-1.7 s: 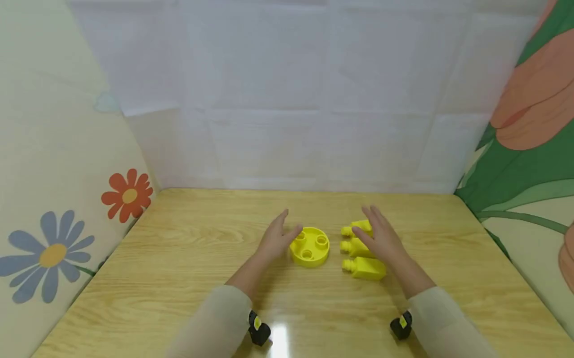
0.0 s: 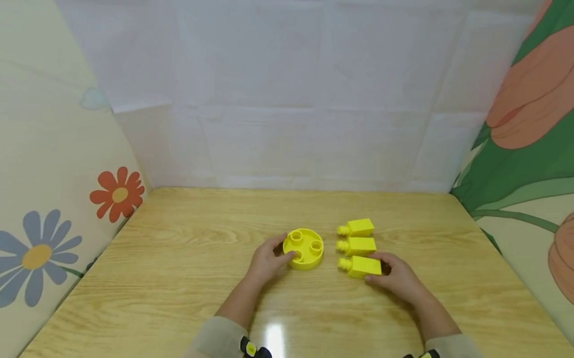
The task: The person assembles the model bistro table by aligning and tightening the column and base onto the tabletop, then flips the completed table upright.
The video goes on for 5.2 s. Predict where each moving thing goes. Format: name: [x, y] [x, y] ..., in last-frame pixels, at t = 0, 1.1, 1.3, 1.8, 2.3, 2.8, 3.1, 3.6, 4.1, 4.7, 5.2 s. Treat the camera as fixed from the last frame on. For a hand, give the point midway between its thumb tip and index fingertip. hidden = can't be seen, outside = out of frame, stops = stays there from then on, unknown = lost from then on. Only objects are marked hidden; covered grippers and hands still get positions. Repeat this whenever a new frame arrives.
yellow threaded table leg: [361, 266] [336, 238] [328, 236] [319, 238] [317, 240] [317, 240] [317, 239] [319, 240] [320, 239] [324, 240] [327, 242]
right hand: [346, 264] [315, 227] [306, 225] [296, 228] [293, 229] [297, 227] [296, 225] [296, 226] [301, 227] [307, 228] [310, 231]

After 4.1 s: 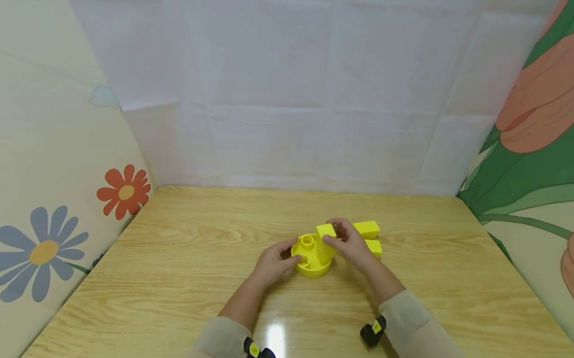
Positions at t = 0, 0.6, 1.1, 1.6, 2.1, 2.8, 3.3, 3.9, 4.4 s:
right hand: [307, 228] [313, 229] [316, 232] [321, 237] [313, 240] [316, 240] [307, 243] [302, 239] [305, 236]

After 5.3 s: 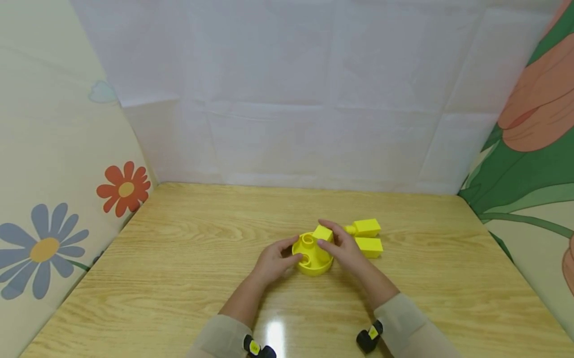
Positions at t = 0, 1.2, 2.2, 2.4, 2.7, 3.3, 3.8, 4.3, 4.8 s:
right hand: [299, 228] [315, 230] [317, 233] [319, 234] [320, 237] [317, 237] [317, 238] [320, 238] [355, 232]

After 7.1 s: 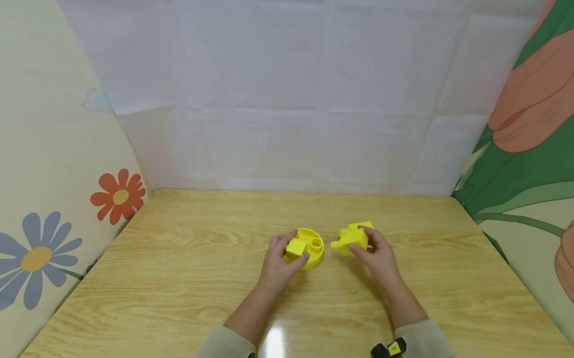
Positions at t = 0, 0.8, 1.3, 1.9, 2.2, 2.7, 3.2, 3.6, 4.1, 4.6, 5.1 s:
yellow threaded table leg: [351, 240] [343, 238] [324, 240] [319, 244] [318, 243] [319, 242] [319, 242] [321, 242] [325, 241] stops
right hand: [335, 235] [322, 228] [303, 230] [298, 235] [297, 235] [301, 230] [299, 229] [307, 229] [311, 231] [313, 233] [319, 237]

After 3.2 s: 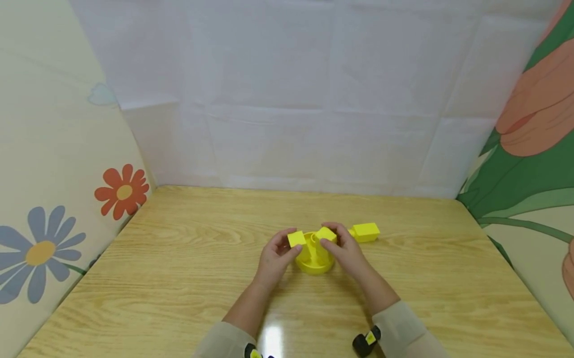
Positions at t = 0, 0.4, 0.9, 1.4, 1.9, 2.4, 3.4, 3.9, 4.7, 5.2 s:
right hand: [303, 229] [311, 229] [315, 231] [318, 233] [324, 238] [322, 245] [317, 244] [307, 243] [305, 237] [303, 235]

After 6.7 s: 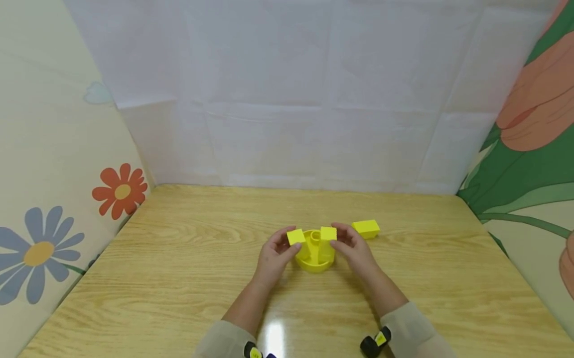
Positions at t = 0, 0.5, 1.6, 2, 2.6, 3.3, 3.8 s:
right hand: [312, 230] [313, 233] [320, 239] [316, 244] [311, 239] [309, 241] [307, 242]

